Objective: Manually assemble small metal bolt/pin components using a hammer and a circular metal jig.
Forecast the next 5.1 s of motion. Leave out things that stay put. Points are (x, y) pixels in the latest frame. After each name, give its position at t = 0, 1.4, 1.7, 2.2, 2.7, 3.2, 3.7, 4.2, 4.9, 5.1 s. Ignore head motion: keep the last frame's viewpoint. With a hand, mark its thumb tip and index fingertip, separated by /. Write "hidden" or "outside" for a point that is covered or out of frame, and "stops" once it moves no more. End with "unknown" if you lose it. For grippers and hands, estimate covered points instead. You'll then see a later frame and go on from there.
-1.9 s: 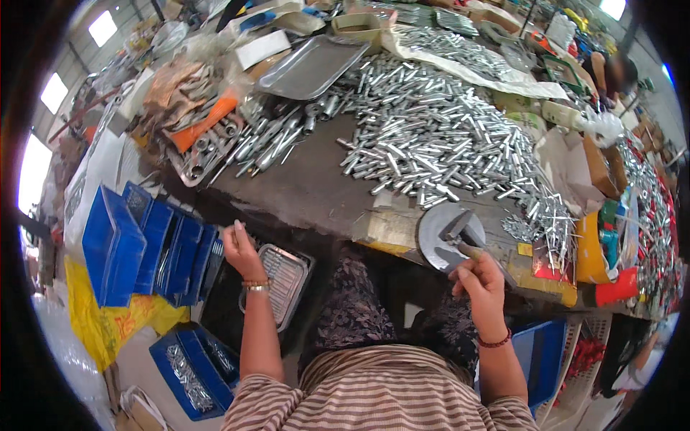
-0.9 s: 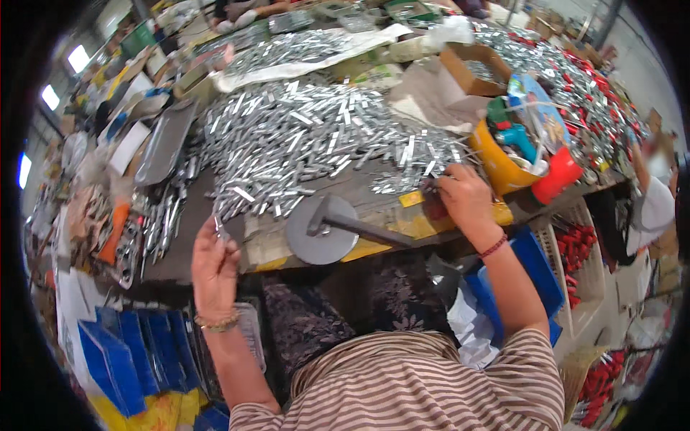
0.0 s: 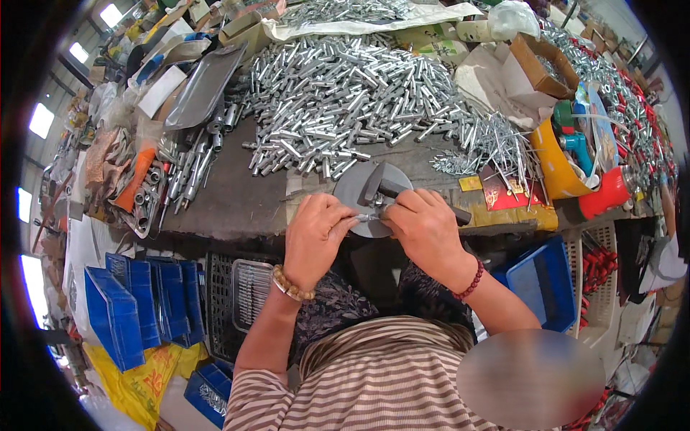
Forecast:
dark-handled hammer: (399, 193) (399, 193) (399, 193) (399, 193) (399, 193) (408, 208) (400, 194) (407, 198) stops
silver metal socket: (357, 218) (358, 222) (359, 222) (363, 221) (355, 216) (363, 219) (363, 220) (355, 215) (297, 236) (263, 276)
thin metal rod: (376, 218) (388, 221) (391, 221) (374, 220) (384, 220) (393, 219) (393, 219) (377, 240) (324, 268) (287, 284)
left hand: (352, 223)/(350, 213) (352, 227)/(351, 218) (352, 227)/(351, 218) (354, 225)/(355, 216) (347, 223)/(351, 217) (353, 223)/(355, 213) (355, 225)/(356, 215) (351, 229)/(349, 213) (307, 252)/(287, 238) (272, 273)/(260, 270)
right hand: (392, 223)/(393, 219) (472, 178)/(481, 179) (471, 178)/(478, 175) (381, 220)/(381, 213) (380, 224)/(374, 216) (425, 224)/(416, 202) (418, 212)/(404, 192) (395, 262)/(398, 251) (400, 249)/(396, 231) (415, 225)/(408, 208)

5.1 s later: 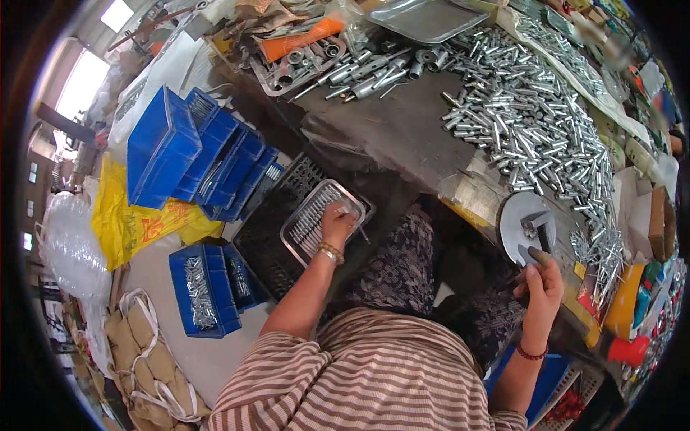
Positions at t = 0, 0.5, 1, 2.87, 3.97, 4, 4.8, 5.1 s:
thin metal rod: hidden hidden hidden hidden (518, 245) (518, 245) (520, 254) (500, 240)
left hand: (355, 213)/(345, 202) (334, 200)/(327, 196) (323, 159)/(320, 162) (515, 243)/(512, 239) (496, 231)/(501, 222) (496, 231)/(501, 223) (493, 233)/(499, 228) (479, 229)/(482, 224)
right hand: (528, 269)/(531, 252) (528, 271)/(530, 255) (520, 271)/(520, 257) (572, 285)/(583, 269) (525, 260)/(530, 258) (525, 260)/(530, 257) (557, 263)/(561, 260) (562, 246)/(569, 243)

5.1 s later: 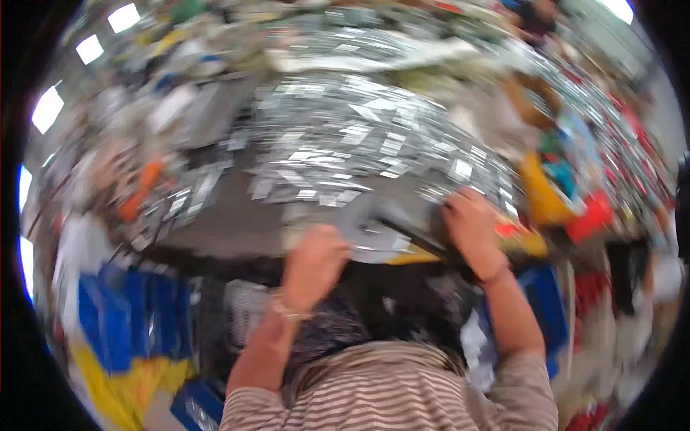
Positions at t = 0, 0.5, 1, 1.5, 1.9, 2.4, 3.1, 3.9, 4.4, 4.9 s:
dark-handled hammer: (405, 231) (405, 231) (405, 231) (405, 231) (405, 231) (417, 230) (406, 251) (411, 226) stops
silver metal socket: (376, 240) (387, 232) hidden hidden hidden (372, 247) (369, 246) (372, 243) (339, 251) hidden
thin metal rod: (375, 250) (415, 237) hidden hidden hidden (403, 252) (391, 253) (386, 270) (354, 288) hidden
left hand: (350, 254)/(350, 249) (387, 241)/(380, 233) (377, 239)/(373, 234) (375, 242)/(379, 237) (362, 250)/(364, 241) (365, 250)/(366, 243) (362, 249)/(363, 243) (360, 258)/(356, 236) (340, 267)/(325, 248) (263, 304)/(255, 300)
right hand: (450, 211)/(454, 204) (466, 200)/(472, 184) (391, 230)/(385, 204) (400, 236)/(386, 214) (382, 249)/(364, 231) (431, 246)/(426, 225) (425, 272)/(413, 254) (393, 289)/(401, 277) (392, 282)/(391, 266) (413, 252)/(409, 236)

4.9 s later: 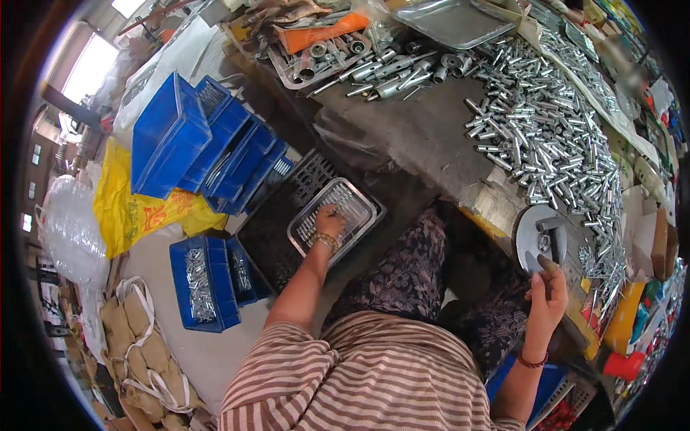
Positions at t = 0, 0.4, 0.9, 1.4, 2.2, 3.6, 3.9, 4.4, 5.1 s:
handful of silver metal sockets: hidden hidden (510, 156) (525, 158) (493, 152) (512, 154) (517, 162) (520, 180) (520, 180)
silver metal socket: hidden hidden hidden hidden hidden hidden hidden (521, 135) (520, 246)
left hand: (342, 214)/(335, 205) (342, 196)/(331, 193) (419, 155)/(415, 149) (538, 195)/(544, 186) (522, 195)/(536, 184) (510, 183)/(508, 175) (517, 187)/(517, 177) (516, 137)/(515, 133) (517, 248)/(528, 240)
right hand: (535, 277)/(541, 260) (536, 281)/(542, 266) (526, 281)/(531, 270) (524, 299)/(528, 289) (528, 295)/(532, 285) (563, 317)/(569, 314) (586, 304)/(590, 303) (544, 278)/(551, 275) (532, 278)/(539, 275)

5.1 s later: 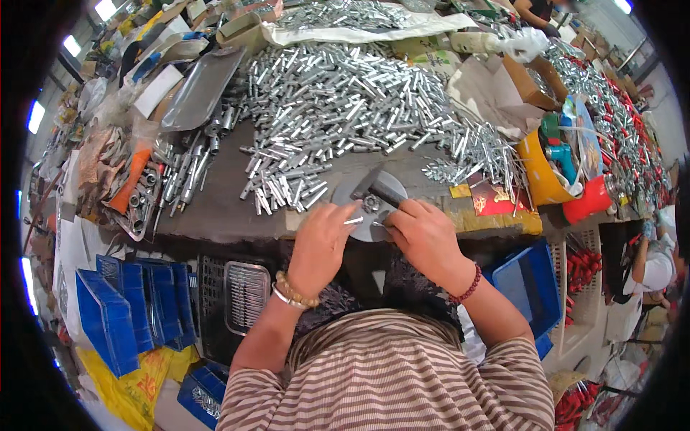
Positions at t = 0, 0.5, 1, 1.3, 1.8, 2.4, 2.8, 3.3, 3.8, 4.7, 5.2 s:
dark-handled hammer: (395, 198) (395, 198) (395, 198) (395, 198) (395, 198) (395, 198) (395, 198) (401, 198) (398, 222) (400, 202) (400, 202)
silver metal socket: (353, 221) (359, 217) (358, 221) (357, 224) (356, 224) (362, 222) (361, 222) (360, 224) (359, 223) (353, 224) (276, 245)
thin metal rod: (379, 224) (376, 218) (374, 220) (371, 221) (387, 224) (387, 224) (387, 224) (387, 224) (379, 223) (371, 254) (302, 269)
left hand: (352, 224)/(356, 210) (350, 222)/(348, 215) (349, 226)/(349, 217) (350, 229)/(350, 221) (351, 229)/(350, 221) (357, 228)/(353, 220) (353, 227)/(353, 218) (353, 228)/(353, 218) (350, 228)/(351, 220) (345, 238)/(328, 213) (285, 257)/(269, 246)
right hand: (394, 230)/(395, 224) (395, 225)/(390, 218) (391, 227)/(387, 220) (387, 230)/(384, 224) (444, 184)/(450, 180) (377, 225)/(379, 216) (378, 223)/(375, 215) (414, 215)/(410, 195) (418, 242)/(401, 225) (379, 274)/(381, 264) (397, 234)/(393, 214)

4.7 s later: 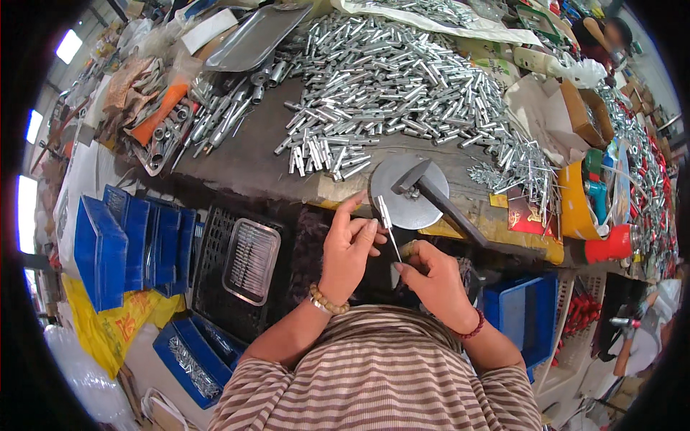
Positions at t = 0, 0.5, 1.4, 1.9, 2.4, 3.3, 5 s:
silver metal socket: (384, 211) (296, 215) hidden hidden hidden hidden hidden
thin metal rod: (395, 246) (318, 246) hidden hidden hidden hidden hidden
silver metal socket: hidden hidden hidden hidden (320, 153) (384, 209) (387, 213)
thin metal rod: hidden hidden hidden hidden hidden (404, 214) (419, 221)
left hand: (372, 223)/(360, 194) (302, 229)/(288, 214) (248, 241)/(241, 243) (334, 180)/(324, 159) (318, 158)/(330, 147) (377, 214)/(380, 203) (380, 218)/(380, 209)
right hand: (398, 269)/(402, 258) (426, 232)/(426, 210) (430, 232)/(426, 218) (417, 241)/(414, 231) (505, 200)/(506, 196) (420, 222)/(423, 219) (470, 196)/(473, 192)

